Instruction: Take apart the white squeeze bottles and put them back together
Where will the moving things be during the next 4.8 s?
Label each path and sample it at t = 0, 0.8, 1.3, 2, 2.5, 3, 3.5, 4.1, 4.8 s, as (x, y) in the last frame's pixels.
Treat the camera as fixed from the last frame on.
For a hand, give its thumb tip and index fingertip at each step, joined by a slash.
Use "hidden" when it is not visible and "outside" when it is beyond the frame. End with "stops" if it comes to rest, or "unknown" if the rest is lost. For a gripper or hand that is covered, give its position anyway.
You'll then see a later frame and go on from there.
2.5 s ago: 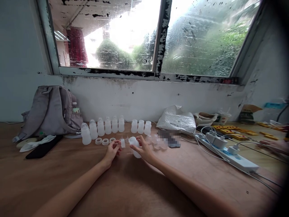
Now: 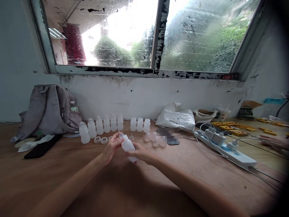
white squeeze bottle: (130, 150) (127, 164) (130, 170) (123, 150) stops
white collar with nozzle: (124, 139) (120, 149) (120, 153) (122, 140) (124, 140) (125, 139) (130, 140) (131, 140) (131, 142)
clear plastic cap: (155, 143) (155, 143) (155, 143) (155, 143) (153, 140) (140, 132) (134, 133) (136, 134) (135, 139)
left hand: (124, 138)/(123, 133) (126, 145)/(125, 147) (127, 151)/(126, 151) (128, 148)/(125, 138) (129, 155)/(126, 143) (128, 155)/(126, 144) (129, 155)/(127, 145) (126, 150)/(125, 143) (126, 149)/(126, 146)
right hand: (125, 155)/(125, 149) (123, 167)/(121, 165) (129, 168)/(123, 173) (150, 130)/(155, 134) (148, 140)/(149, 138) (145, 134)/(141, 128) (140, 133)/(137, 129) (141, 133)/(138, 129) (138, 140)/(136, 136)

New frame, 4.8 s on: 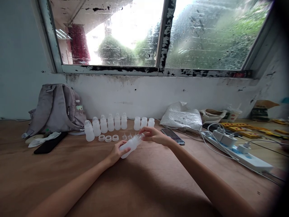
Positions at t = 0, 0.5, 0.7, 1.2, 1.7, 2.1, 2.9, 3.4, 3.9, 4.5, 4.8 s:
white squeeze bottle: (128, 149) (127, 150) (127, 149) (125, 136) (128, 122) stops
white collar with nozzle: (136, 141) (136, 144) (136, 144) (133, 129) (130, 117) stops
clear plastic cap: (140, 138) (140, 142) (140, 142) (134, 126) (130, 114) stops
white screw ring: (115, 138) (115, 138) (115, 138) (115, 138) (116, 139) (116, 140) (118, 140) (125, 143) stops
clear nozzle tip: (135, 136) (135, 136) (135, 136) (135, 136) (135, 136) (135, 136) (134, 138) (131, 141) (127, 145) (126, 144) (125, 142)
left hand: (130, 148)/(130, 144) (131, 150)/(130, 146) (131, 150)/(130, 146) (128, 142)/(123, 132) (117, 141)/(116, 136) (117, 141)/(116, 138) (118, 142)/(117, 137) (125, 145)/(123, 140) (126, 149)/(123, 146) (125, 150)/(123, 145) (126, 148)/(126, 142)
right hand: (143, 139)/(140, 135) (143, 145)/(142, 139) (142, 144)/(139, 139) (137, 124)/(135, 121) (130, 115)/(130, 112) (130, 115)/(130, 113) (134, 137)/(136, 137) (133, 145)/(128, 139) (131, 148)/(125, 145) (125, 142)/(125, 144) (127, 139)/(128, 142)

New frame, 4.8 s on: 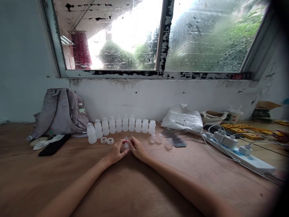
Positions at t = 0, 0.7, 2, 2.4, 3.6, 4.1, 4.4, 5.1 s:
white squeeze bottle: (138, 126) (138, 126) (138, 126) (137, 126) hidden (136, 141) stops
white screw ring: (126, 146) (126, 145) (125, 145) (125, 147) (132, 127) (132, 133) (135, 133) (135, 133)
clear nozzle tip: (127, 144) (126, 143) (124, 144) (125, 144) (131, 125) (131, 130) (135, 130) (135, 130)
left hand: (128, 150)/(128, 143) (127, 147)/(127, 146) (123, 141)/(123, 140) (125, 144)/(125, 142) (132, 123)/(132, 125) (134, 131)/(133, 131) (135, 131)/(137, 131) (139, 133)/(140, 131)
right hand: (129, 141)/(129, 144) (129, 147)/(128, 145) (129, 148)/(127, 143) (137, 132)/(135, 126) unknown

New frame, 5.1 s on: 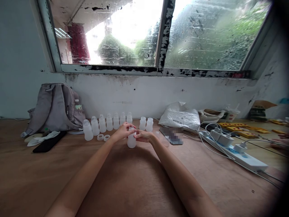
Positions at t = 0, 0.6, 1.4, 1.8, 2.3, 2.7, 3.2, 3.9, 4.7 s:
white squeeze bottle: (131, 140) (131, 140) (132, 129) (135, 134) (134, 131) (133, 131) (127, 128) (132, 133) (137, 139)
white screw ring: (132, 130) (131, 131) (135, 121) (137, 123) (136, 123) (134, 122) (126, 121) (131, 125) (137, 130)
clear nozzle tip: (132, 127) (131, 127) (136, 119) (138, 119) (133, 118) (130, 118) (126, 117) (132, 121) (137, 126)
clear plastic cap: (149, 137) (149, 137) (149, 137) (149, 137) (149, 137) (149, 137) (149, 137) (149, 136) (137, 123)
right hand: (135, 137)/(129, 132) (133, 138)/(127, 132) (134, 124)/(131, 123) (138, 119)/(130, 120) (131, 122)/(132, 122) (130, 123)/(131, 123) (141, 124)/(141, 123) (147, 135)/(148, 132) (137, 121)/(136, 119)

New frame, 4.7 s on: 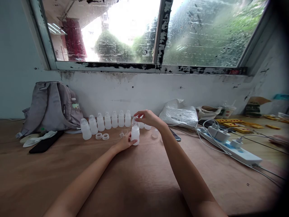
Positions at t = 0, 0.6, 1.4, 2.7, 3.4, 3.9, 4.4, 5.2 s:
white squeeze bottle: (135, 137) (135, 136) (137, 139) (137, 140) (137, 139) (133, 121) stops
white screw ring: (135, 128) (136, 127) (137, 131) hidden (137, 128) (133, 114) stops
clear plastic cap: (135, 121) (136, 123) (136, 127) (136, 128) (137, 126) (134, 112) stops
white screw ring: (106, 136) (106, 136) (106, 136) (106, 136) (106, 136) (105, 134) (111, 137) (120, 138)
left hand: (137, 140)/(136, 136) (137, 140)/(136, 136) (138, 143)/(138, 137) (138, 143)/(136, 140) (138, 143)/(136, 141) (110, 136)/(110, 133) (112, 138)/(113, 138) (120, 138)/(119, 138)
right hand: (136, 119)/(135, 117) (135, 124)/(134, 122) (128, 117)/(129, 124) (131, 122)/(132, 126) (136, 129)/(138, 124) (133, 115)/(135, 111) (133, 114)/(135, 110) (124, 141)/(126, 138)

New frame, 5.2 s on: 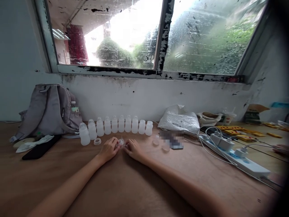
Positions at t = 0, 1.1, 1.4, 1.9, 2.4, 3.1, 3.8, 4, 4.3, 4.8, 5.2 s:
white screw ring: (120, 145) (124, 152) (124, 152) (127, 148) stops
left hand: (120, 145)/(119, 144) (125, 158)/(127, 147) (124, 150)/(125, 149) (125, 144)/(125, 145) (128, 149)/(127, 146) (127, 151)/(127, 148) (127, 151)/(128, 148) (127, 152)/(128, 148) (126, 152)/(128, 149) (126, 145)/(127, 144) (127, 146)/(126, 146)
right hand: (125, 148)/(126, 145) (130, 153)/(126, 148) (130, 153)/(126, 149) (129, 149)/(127, 146) (130, 148)/(130, 146) (129, 149)/(128, 146) (129, 150)/(127, 146) (129, 150)/(127, 147) (129, 150)/(126, 147) (131, 147)/(130, 144) (127, 148)/(126, 148)

